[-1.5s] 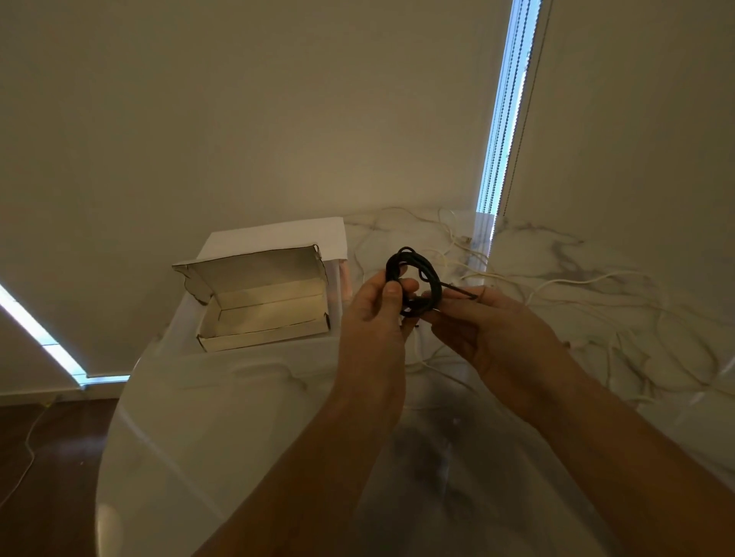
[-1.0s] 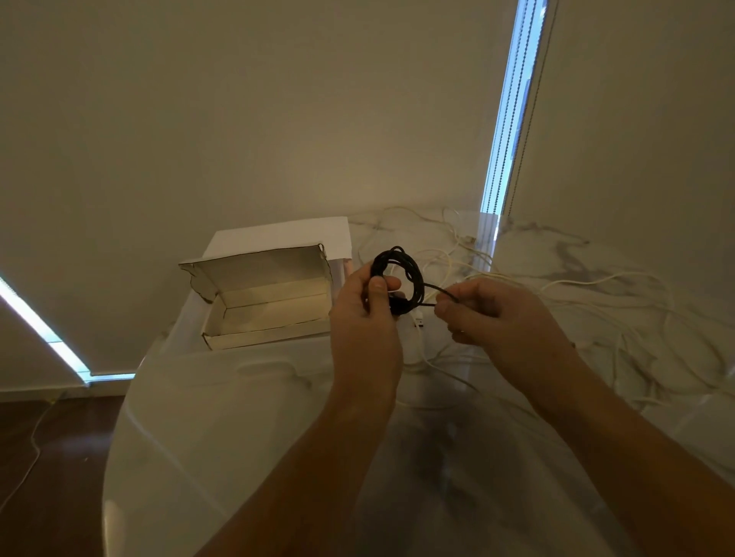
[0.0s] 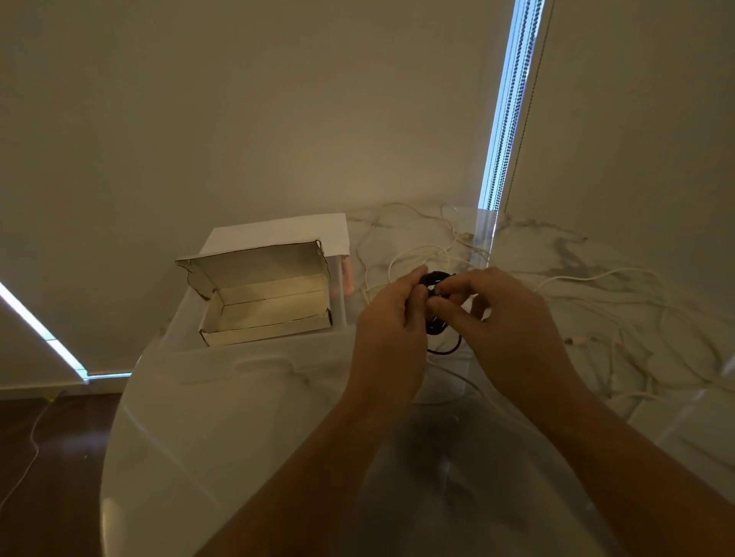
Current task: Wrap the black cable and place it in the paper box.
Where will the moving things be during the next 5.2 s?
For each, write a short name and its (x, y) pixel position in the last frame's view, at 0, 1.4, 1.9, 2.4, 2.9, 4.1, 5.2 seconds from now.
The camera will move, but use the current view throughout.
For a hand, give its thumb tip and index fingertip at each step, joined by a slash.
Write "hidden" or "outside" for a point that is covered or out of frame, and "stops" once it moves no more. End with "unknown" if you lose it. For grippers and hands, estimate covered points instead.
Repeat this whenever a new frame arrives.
black cable: (436, 310) (457, 312) (454, 311) (449, 309) (438, 304) (417, 293) (252, 299)
left hand: (419, 286)/(423, 262) (433, 290)/(439, 261) (428, 289)/(434, 261) (428, 292)/(445, 273) (422, 283)/(435, 280) (395, 272)/(404, 268) (173, 262)/(191, 296)
right hand: (434, 299)/(437, 290) (475, 281)/(464, 274) (465, 295)/(444, 304) (441, 310)/(439, 308) (459, 289)/(461, 284) (440, 277)/(444, 271) (263, 294)/(268, 282)

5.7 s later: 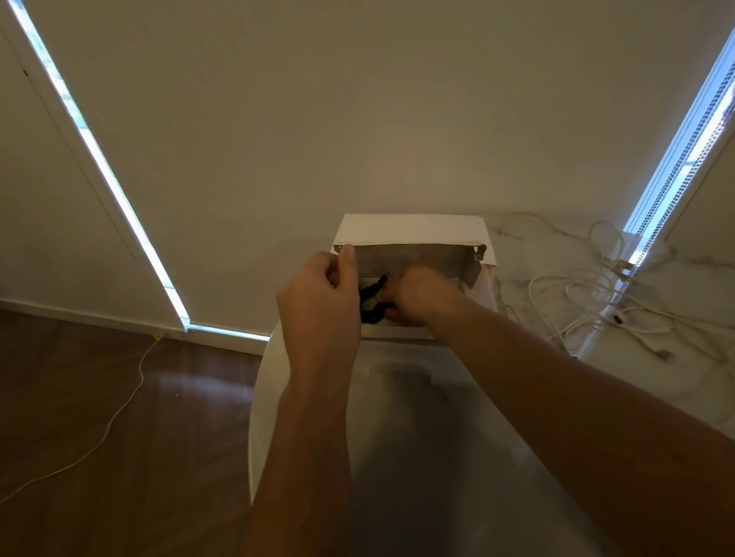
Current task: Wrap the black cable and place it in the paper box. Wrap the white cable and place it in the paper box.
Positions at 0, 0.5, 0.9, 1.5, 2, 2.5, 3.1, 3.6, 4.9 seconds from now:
white cable: hidden hidden hidden (646, 432) (586, 352) (604, 354) (670, 351) (671, 372) (649, 300)
left hand: (342, 242)/(347, 284) (404, 246)/(408, 273) (500, 264)/(508, 296) (628, 370)/(590, 386) (627, 371)/(586, 388) (639, 373)/(596, 391) (636, 356)/(638, 340) (622, 361)/(655, 365) (575, 300)/(592, 280)
right hand: (383, 303)/(383, 299) (402, 293)/(410, 302) (530, 308)/(528, 322) (607, 356)/(615, 371) (565, 330)/(588, 337) (585, 336)/(615, 339) (637, 328)/(626, 352) (648, 328)/(637, 299) (648, 334)/(636, 359)

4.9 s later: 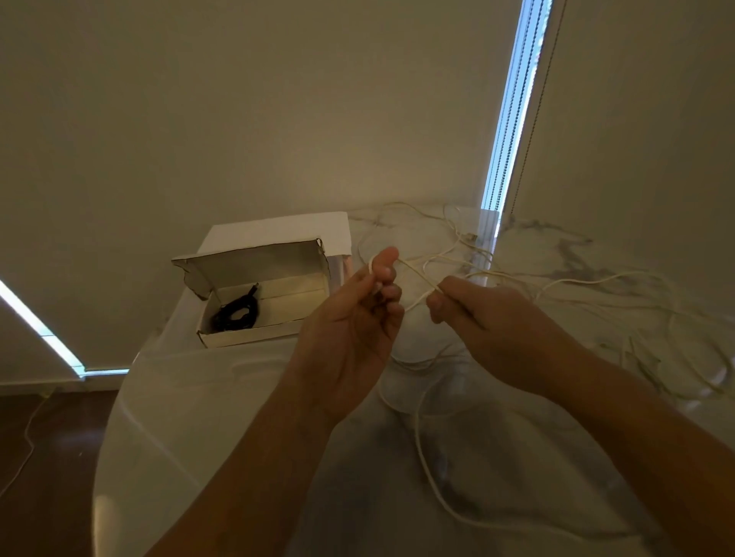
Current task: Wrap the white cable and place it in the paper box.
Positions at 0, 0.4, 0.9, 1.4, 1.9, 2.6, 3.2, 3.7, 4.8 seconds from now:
white cable: (402, 266) (378, 283) (405, 297) (433, 318) (421, 301) (367, 296) (428, 315) (429, 309) (411, 311)
left hand: (378, 276)/(398, 256) (370, 277)/(380, 247) (403, 294)/(404, 262) (412, 307)/(454, 314) (403, 284)/(437, 279) (358, 278)/(374, 269) (411, 306)/(443, 319) (411, 310)/(452, 307) (405, 299)/(443, 302)
right hand: (434, 294)/(439, 316) (407, 338)/(394, 302) (430, 330)/(438, 343) (458, 290)/(459, 288) (437, 283)/(418, 281) (396, 360)/(376, 345) (440, 296)/(440, 296) (452, 285)/(425, 265) (415, 319)/(412, 324)

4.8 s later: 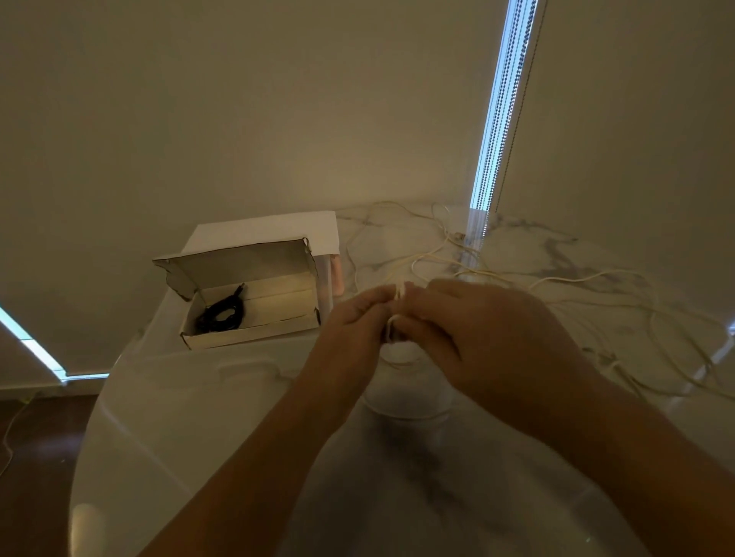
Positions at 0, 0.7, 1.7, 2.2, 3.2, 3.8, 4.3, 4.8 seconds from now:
white cable: (395, 310) (405, 307) (389, 294) (412, 317) (372, 285) (353, 289) (411, 339) (411, 319)
left hand: (391, 299)/(428, 301) (393, 300)/(432, 300) (388, 299)/(410, 285) (400, 297)/(442, 303) (352, 268)/(378, 262) (341, 271)/(358, 261) (405, 309)/(437, 337) (400, 301)/(443, 311)
right hand: (400, 318)/(397, 323) (435, 285)/(429, 293) (392, 333)/(389, 333) (450, 268)/(444, 270) (405, 325)/(396, 303) (390, 383)/(403, 381) (426, 314)/(447, 307) (456, 276)/(443, 277)

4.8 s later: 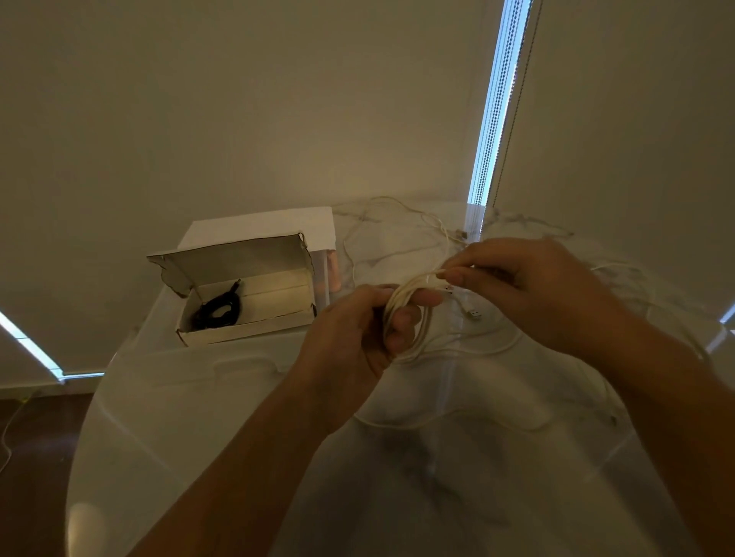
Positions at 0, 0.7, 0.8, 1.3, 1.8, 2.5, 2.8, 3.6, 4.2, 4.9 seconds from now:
white cable: (407, 312) (379, 289) (367, 284) (356, 284) (392, 304) (391, 303) (373, 284) (351, 270) (364, 276) (394, 322)
left hand: (396, 295)/(438, 305) (348, 264)/(392, 262) (336, 263)/(380, 256) (335, 262)/(361, 256) (383, 280)/(412, 309) (384, 267)/(421, 295) (348, 245)/(398, 257) (332, 255)/(352, 241) (360, 269)/(389, 285) (402, 291)/(427, 339)
right hand: (452, 270)/(439, 271) (409, 307)/(393, 268) (405, 315)/(388, 278) (388, 348)/(395, 344) (421, 299)/(420, 308) (451, 262)/(459, 284) (445, 261)/(442, 288) (394, 331)/(372, 303) (388, 341)/(402, 356) (418, 306)/(424, 304)

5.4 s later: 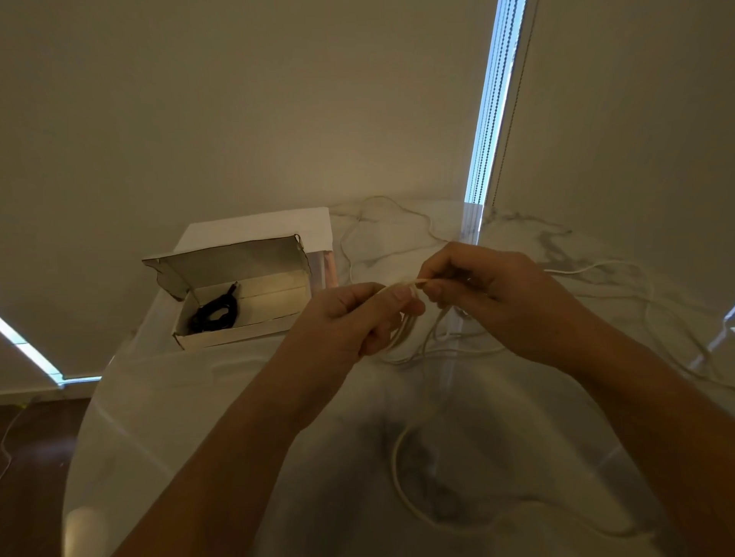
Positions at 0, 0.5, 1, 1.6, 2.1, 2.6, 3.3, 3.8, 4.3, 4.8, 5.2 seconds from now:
white cable: (400, 316) (399, 301) (383, 290) (375, 242) (367, 214) (362, 221) (410, 238) (406, 251) (400, 244) (356, 225) (350, 230)
left hand: (399, 287)/(422, 310) (387, 273)/(428, 290) (363, 255)/(407, 265) (339, 205)/(387, 211) (336, 191)/(370, 190) (351, 202)/(370, 200) (395, 229)/(417, 262) (417, 222)/(443, 243) (390, 209)/(424, 230) (335, 193)/(368, 192) (335, 203)/(352, 197)
right hand: (429, 286)/(422, 286) (429, 283)/(422, 285) (422, 274)/(420, 293) (429, 250)/(417, 256) (406, 227)/(390, 234) (388, 267)/(390, 279) (424, 231)/(422, 257) (434, 216)/(441, 220) (441, 208)/(418, 216) (414, 217)/(392, 224) (388, 265)/(386, 271)

